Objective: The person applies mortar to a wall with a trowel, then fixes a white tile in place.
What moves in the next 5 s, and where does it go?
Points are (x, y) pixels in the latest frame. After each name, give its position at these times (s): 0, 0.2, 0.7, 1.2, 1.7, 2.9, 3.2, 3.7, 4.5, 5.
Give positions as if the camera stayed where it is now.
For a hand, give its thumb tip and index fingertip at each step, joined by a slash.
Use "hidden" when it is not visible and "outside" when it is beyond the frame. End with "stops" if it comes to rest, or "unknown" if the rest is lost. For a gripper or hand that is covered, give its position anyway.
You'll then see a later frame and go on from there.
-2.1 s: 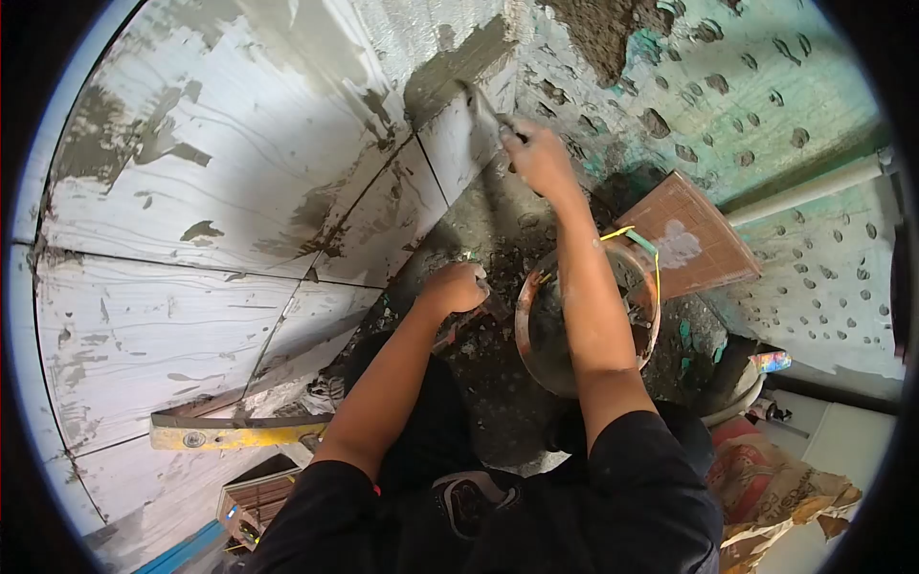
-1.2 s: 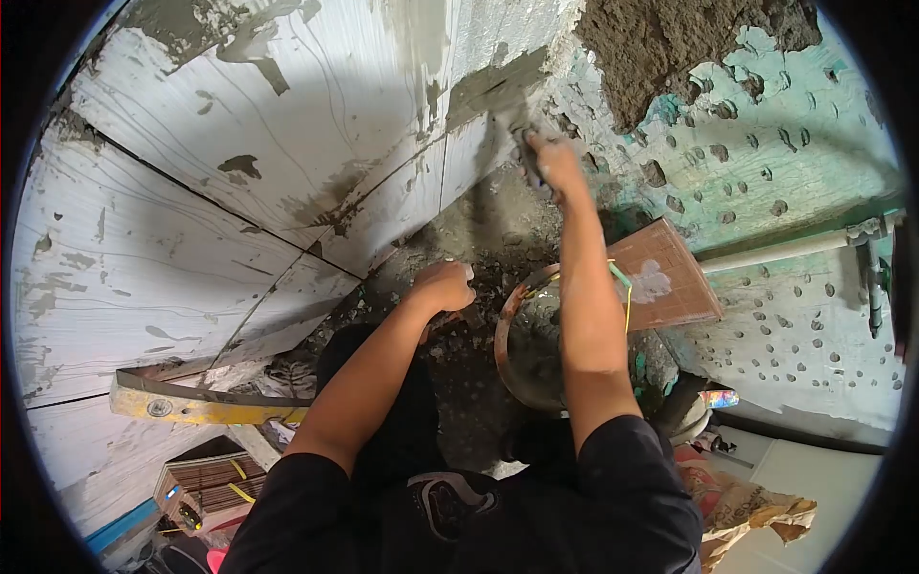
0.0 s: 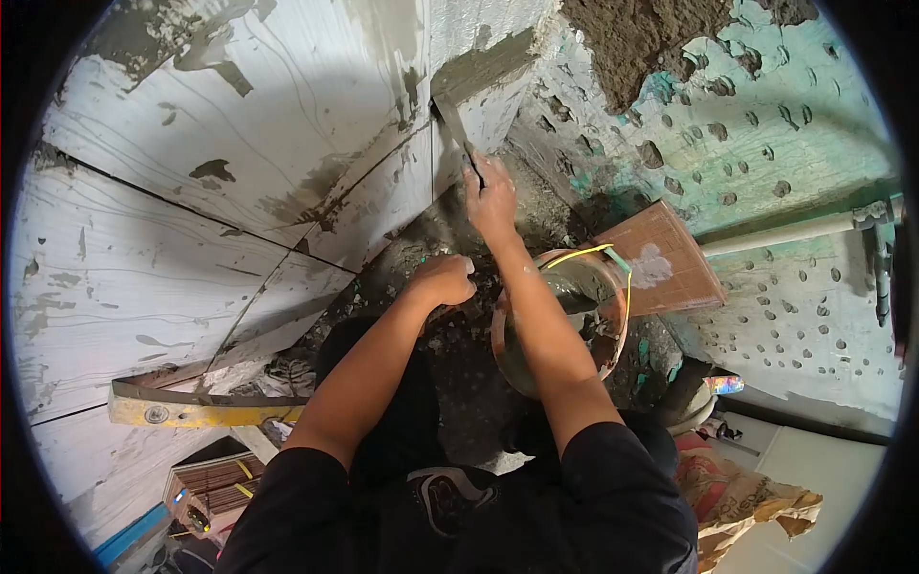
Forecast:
small metal trowel: (459, 136) (465, 137) (486, 112) (469, 105) (505, 118) (426, 182) (424, 183) (450, 141) (446, 145) (445, 147)
left hand: (468, 287)/(466, 269) (466, 286)/(462, 269) (454, 222)/(447, 213) (438, 214)/(429, 206) (433, 212)/(423, 205) (436, 263)/(428, 254) (436, 247)/(415, 234) (370, 228)/(362, 222) (363, 223)/(359, 222) (362, 220)/(358, 217)
right hand: (468, 170)/(473, 153) (481, 167)/(481, 149) (469, 123)/(502, 118) (442, 114)/(487, 113) (487, 127)/(498, 127) (420, 178)/(415, 199) (417, 184)/(414, 187) (421, 135)/(446, 131) (421, 134)/(451, 147) (428, 135)/(445, 147)

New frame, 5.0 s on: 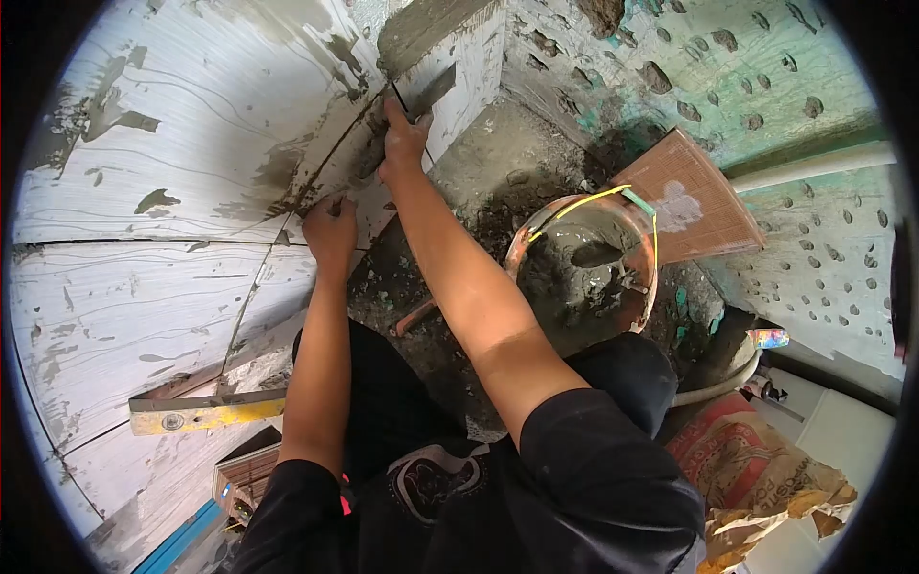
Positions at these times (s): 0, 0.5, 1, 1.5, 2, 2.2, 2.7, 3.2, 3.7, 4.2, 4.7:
small metal trowel: (418, 106) (423, 105) (422, 110) (427, 127) (427, 126) (451, 110) (457, 56) (482, 60) (463, 58) (493, 55) (616, 272)
left hand: (343, 199)/(341, 196) (349, 200)/(344, 195) (348, 200)/(342, 196) (349, 191)/(341, 190) (352, 188)/(347, 188) (365, 182)/(359, 177) (376, 176)/(368, 171) (419, 127)/(392, 89) (413, 120)/(392, 88) unknown
right hand: (392, 98)/(422, 106) (391, 97)/(419, 97) (386, 102)/(407, 94) (392, 116)/(412, 115) (391, 122)/(417, 123) (423, 101)/(461, 102) (397, 71)/(468, 61) (470, 70)/(495, 46) (444, 67)/(460, 60) (482, 70)/(484, 48) (629, 303)/(621, 274)

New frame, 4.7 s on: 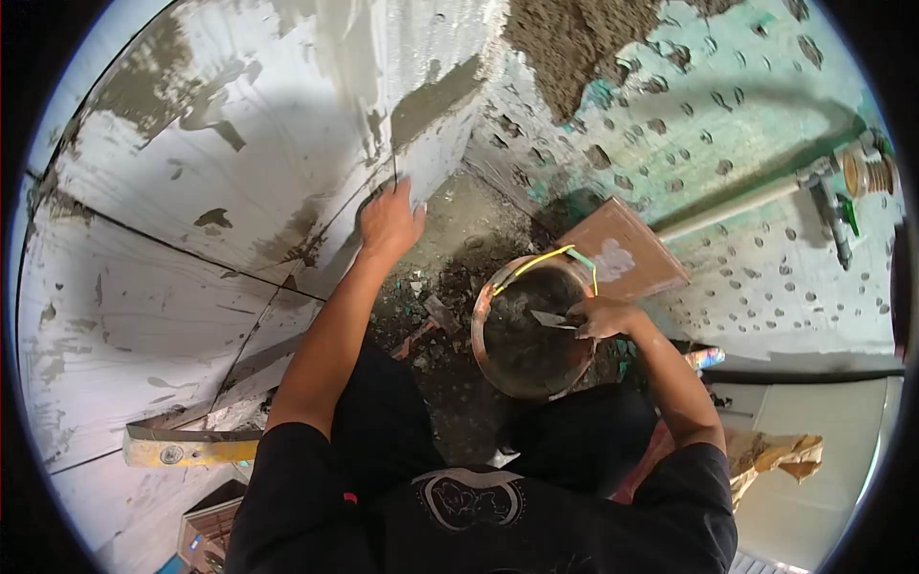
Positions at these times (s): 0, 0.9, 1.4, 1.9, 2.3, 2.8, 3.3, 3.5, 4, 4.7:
small metal trowel: (561, 320) (538, 287) (553, 306) (567, 325) stops
white tile with brown back: (620, 255) (620, 255) (620, 255) (620, 255) (624, 265) (622, 266) (643, 273) (673, 290) (711, 354) (681, 383)
left hand: (419, 209)/(405, 179) (450, 265)/(443, 267) (465, 266)/(457, 260) (458, 271)/(451, 258) (444, 267)/(438, 258) (444, 263)/(437, 254) (460, 269)/(452, 261) (465, 300)/(456, 296) (443, 159)/(437, 112) (554, 57)/(486, 7)
right hand: (580, 337)/(571, 316) (537, 301)/(541, 289) (571, 240)/(563, 247) (643, 221)/(645, 216) (635, 272)/(653, 245) (642, 275)/(646, 269) (673, 281)/(674, 275) (705, 300)/(710, 294) (756, 383)/(763, 377) (754, 419)/(749, 410)

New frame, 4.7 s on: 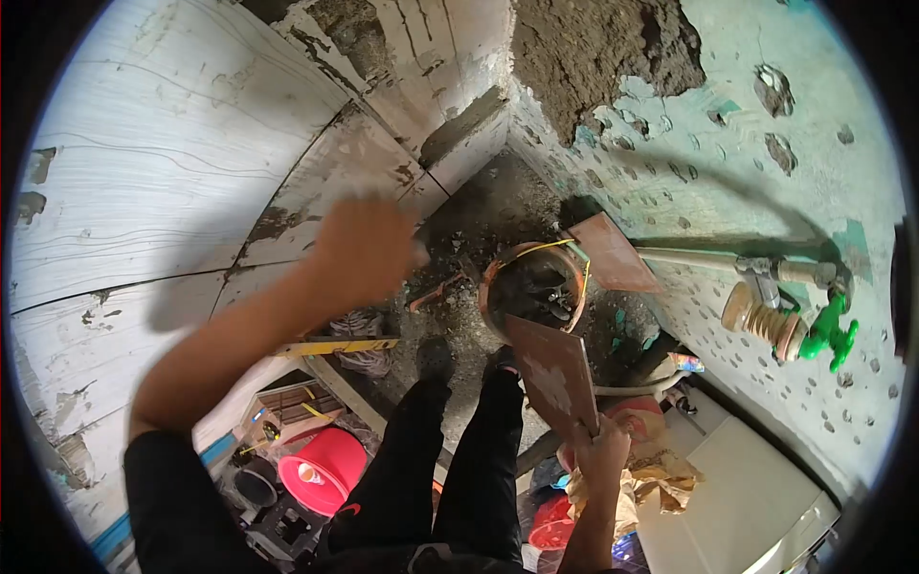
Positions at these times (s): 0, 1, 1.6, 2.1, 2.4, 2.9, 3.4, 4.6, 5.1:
white tile with brown back: (553, 376) (438, 310) (443, 103) (446, 79) (439, 77) (436, 88) (434, 90) (427, 93) (431, 97)
left hand: (413, 252)/(398, 211) (402, 361)/(404, 343) (448, 63)/(442, 41) (466, 25)/(470, 1) (460, 23)/(458, 1) (442, 26)/(441, 5) (457, 32)/(474, 0) (464, 38)/(485, 6) (466, 40)/(487, 9)
right hand: (581, 424)/(585, 417) (518, 294)/(514, 290) (479, 149)/(481, 149) (472, 128)/(469, 133) (465, 125)/(460, 127) stops

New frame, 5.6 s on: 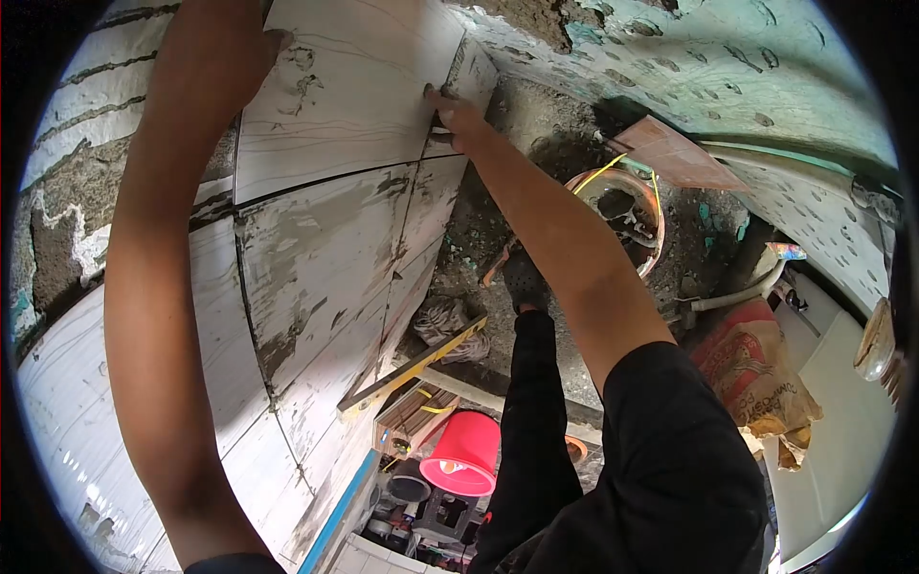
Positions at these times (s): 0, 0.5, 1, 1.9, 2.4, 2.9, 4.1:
white tile with brown back: (349, 98) (351, 88) (352, 85) (356, 71) (410, 131) (444, 283) (449, 353)
left hand: (286, 31)/outside (275, 34)/outside (272, 28)/outside (270, 28)/outside (328, 131)/(306, 79) (431, 372)/(420, 349) (427, 424)/(423, 404)
right hand: (424, 91)/(428, 94) (427, 88)/(428, 96) (426, 86)/(435, 93) (426, 88)/(435, 92) (479, 138)/(476, 129) (521, 143)/(516, 129) (519, 235)/(519, 236)

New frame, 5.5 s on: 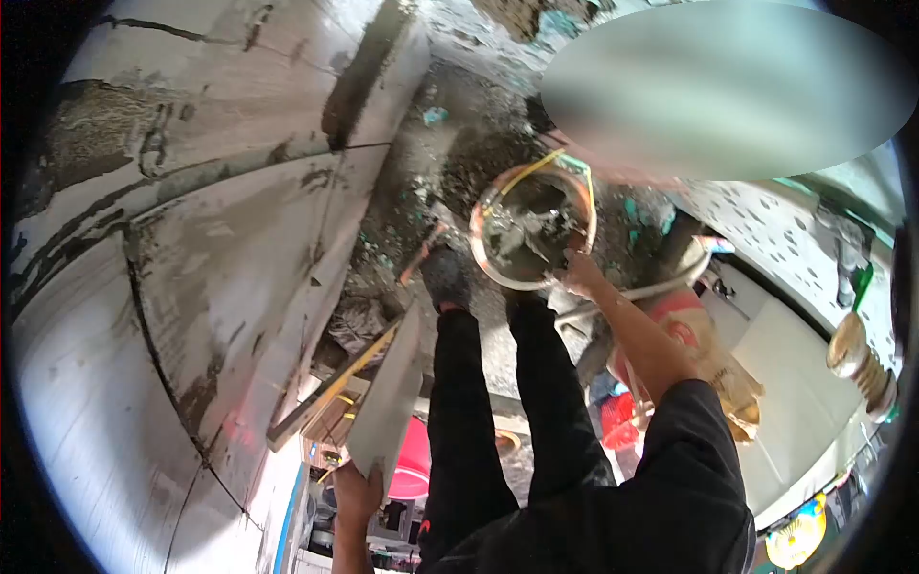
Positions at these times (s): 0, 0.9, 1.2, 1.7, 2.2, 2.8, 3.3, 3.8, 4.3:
small metal trowel: (560, 247) (575, 275) (430, 69) (384, 23) (387, 18) (445, 134) (392, 33) (383, 6) (441, 63)
white tile with brown back: (388, 402) (388, 381) (383, 386) (367, 400) (366, 401) (378, 401) (363, 406) (361, 412) (378, 405)
left hand: (378, 466)/(371, 453) (374, 445)/(359, 431) (373, 455)/(362, 441) (357, 467)/(347, 449) (357, 470)/(344, 450) (363, 464)/(351, 446) (354, 471)/(341, 449) (352, 472)/(337, 453) (365, 474)/(353, 455)
right hand: (554, 272)/(562, 258) (573, 296)/(570, 291) (430, 74)/(414, 79) (392, 15)/(378, 24) (391, 5)/(374, 16) (462, 98)/(447, 108) (385, 26)/(374, 36) outside (456, 41)/(444, 50)

